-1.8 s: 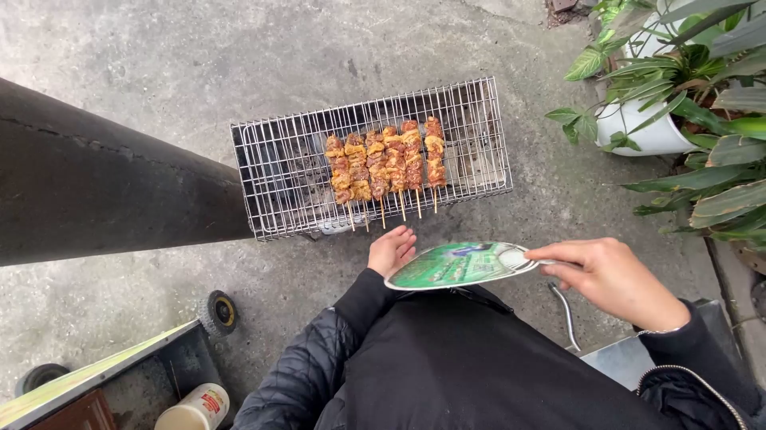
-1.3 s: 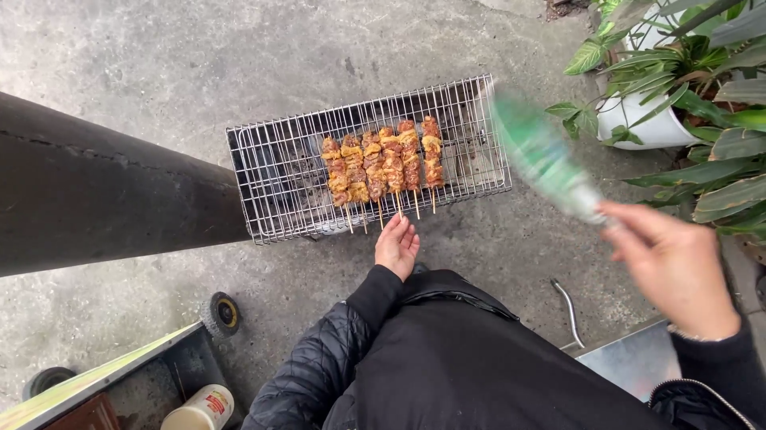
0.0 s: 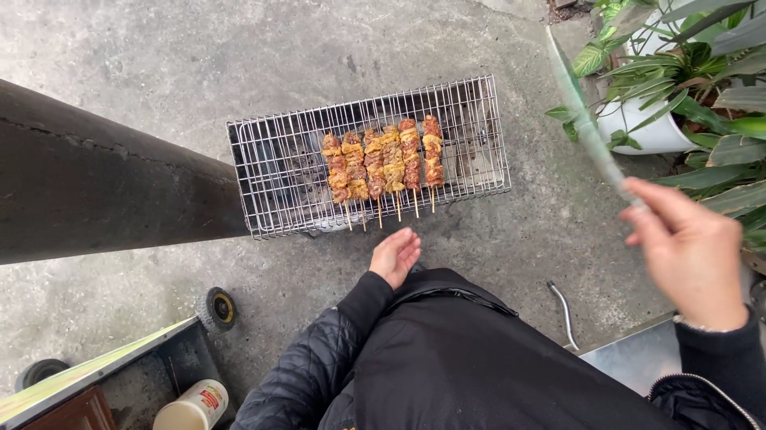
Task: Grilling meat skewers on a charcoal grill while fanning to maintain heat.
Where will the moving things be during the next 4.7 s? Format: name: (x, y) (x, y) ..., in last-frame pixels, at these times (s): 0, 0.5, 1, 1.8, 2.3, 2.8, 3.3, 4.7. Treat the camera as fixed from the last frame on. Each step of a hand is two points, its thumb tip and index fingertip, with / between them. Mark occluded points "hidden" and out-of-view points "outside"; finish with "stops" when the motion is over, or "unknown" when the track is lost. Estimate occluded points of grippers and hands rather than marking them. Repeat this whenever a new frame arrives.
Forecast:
green plastic hand fan: (583, 113) (492, 138) (414, 160) (301, 240) (354, 262) (330, 207) (317, 178) (351, 208)
left hand: (410, 233)/(410, 229) (392, 253)/(396, 250) (457, 255)/(460, 242) (239, 284)/(261, 261) (275, 280)/(303, 263) (260, 257)/(276, 236) (253, 242)/(270, 219) (283, 251)/(294, 234)
right hand: (635, 211)/(627, 183) (585, 223)/(565, 202) (476, 245)/(469, 230) (434, 215)/(427, 214) (415, 209)/(414, 213) (417, 202)/(410, 205) (416, 212)/(419, 213) (432, 210)/(433, 210)

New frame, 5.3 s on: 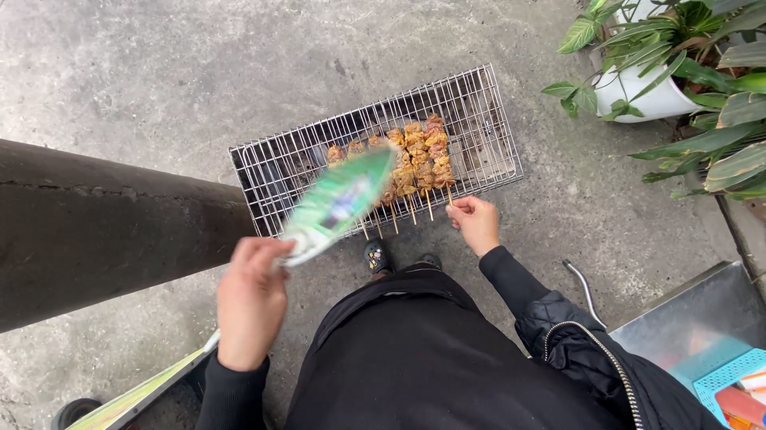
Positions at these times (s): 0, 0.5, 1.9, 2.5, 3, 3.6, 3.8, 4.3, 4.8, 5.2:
green plastic hand fan: (339, 205) (385, 263) (383, 267) (369, 262) (322, 197) (335, 199) (338, 214) (390, 298) (375, 275) (314, 238)
left hand: (280, 268)/(289, 244) (307, 291)/(327, 272) (304, 297)/(325, 283) (296, 304)/(312, 286) (269, 270)/(282, 247) (280, 271)/(290, 245) (269, 277)/(283, 254) (305, 313)/(335, 300) (288, 313)/(317, 295) (229, 300)/(257, 272)
right hand: (447, 208)/(449, 209) (460, 204)/(457, 211) (415, 140)/(419, 139) (419, 119)/(422, 127) (419, 140)/(429, 144) (422, 138)/(429, 145) (437, 123)/(440, 132) (531, 183)/(537, 160) (483, 228)/(479, 235) (410, 232)/(404, 232)

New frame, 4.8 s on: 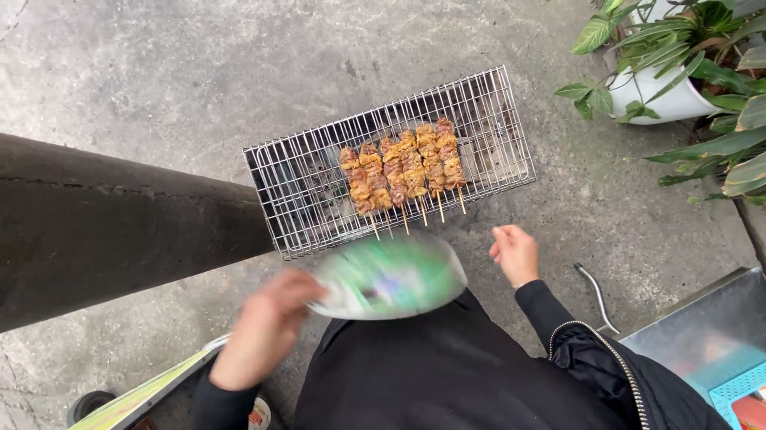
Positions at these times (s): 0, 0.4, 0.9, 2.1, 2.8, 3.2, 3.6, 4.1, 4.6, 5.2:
green plastic hand fan: (388, 277) (328, 239) (364, 295) (377, 302) (320, 226) (373, 291) (308, 236) (294, 217) (301, 218) (348, 229)
left hand: (302, 313)/(330, 296) (245, 299)/(272, 273) (278, 324)/(308, 310) (299, 313)/(323, 301) (254, 296)/(275, 271) (290, 313)/(317, 297) (245, 302)/(265, 275) (237, 294)/(254, 269) (245, 290)/(260, 261) (271, 285)/(297, 264)
right hand: (497, 231)/(492, 239) (423, 235)/(416, 235) (404, 231)/(406, 243) (424, 252)/(429, 266) (451, 258)/(451, 267) (450, 257)/(450, 265) (448, 257)/(448, 266) (449, 260)/(446, 266) (451, 259)/(449, 266) (457, 259)/(454, 265)

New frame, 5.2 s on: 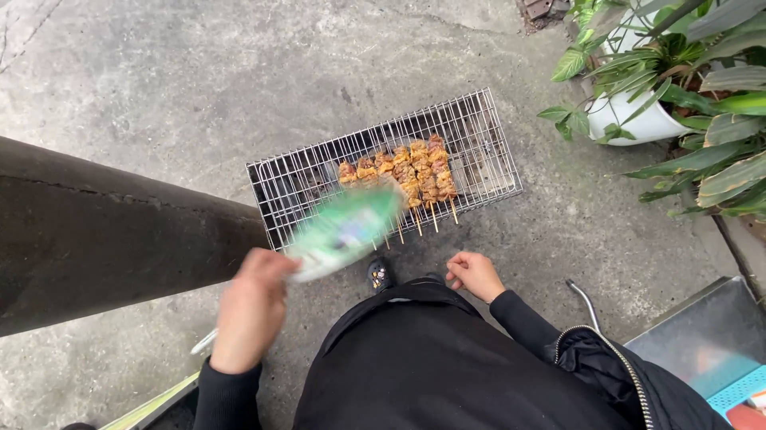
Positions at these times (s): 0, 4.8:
green plastic hand fan: (347, 231) (277, 192)
left hand: (274, 284)/(298, 264) (233, 278)/(246, 253)

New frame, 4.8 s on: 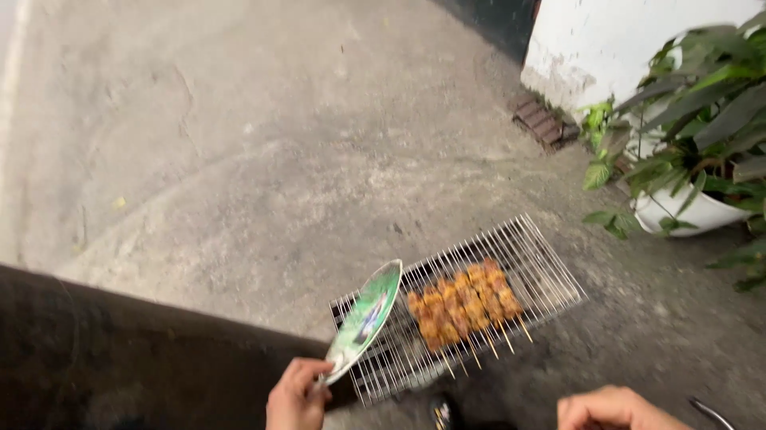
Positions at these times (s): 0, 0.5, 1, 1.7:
green plastic hand fan: (365, 320) (388, 356) (441, 412) (377, 330)
left hand: (331, 406)/(343, 379) (331, 416)/(348, 392) (361, 420)/(380, 402) (341, 406)/(355, 385)

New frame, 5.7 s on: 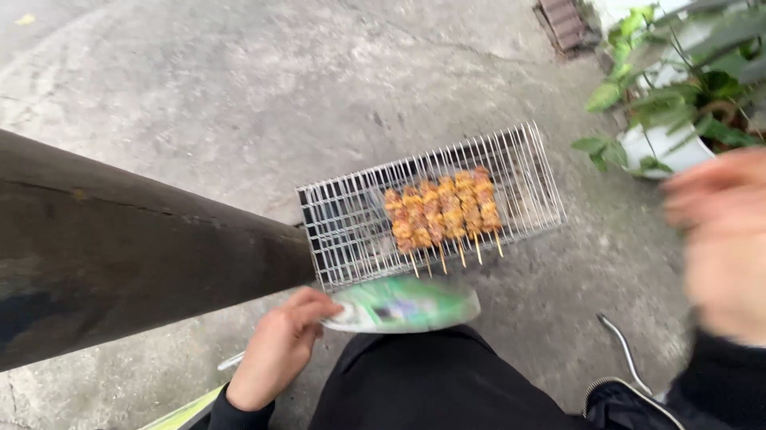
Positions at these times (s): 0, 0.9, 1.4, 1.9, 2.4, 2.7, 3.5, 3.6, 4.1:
green plastic hand fan: (401, 306) (399, 282) (409, 321) (386, 289) (349, 238) (372, 258) (359, 235) (388, 272) (386, 243)
left hand: (306, 323)/(334, 305) (305, 299)/(332, 289) (322, 313)/(346, 306) (312, 309)/(335, 304) (297, 303)/(312, 284) (307, 305)/(320, 286) (301, 293)/(321, 279) (312, 307)/(340, 295) (324, 290)/(337, 273)
right hand: (619, 219)/(606, 206) (459, 315)/(453, 310) (454, 314)/(450, 307) (447, 276)/(446, 272) (443, 265)/(445, 271) (446, 261)/(445, 265) (462, 273)/(459, 277) (466, 272)/(463, 278) (460, 261)/(458, 265)

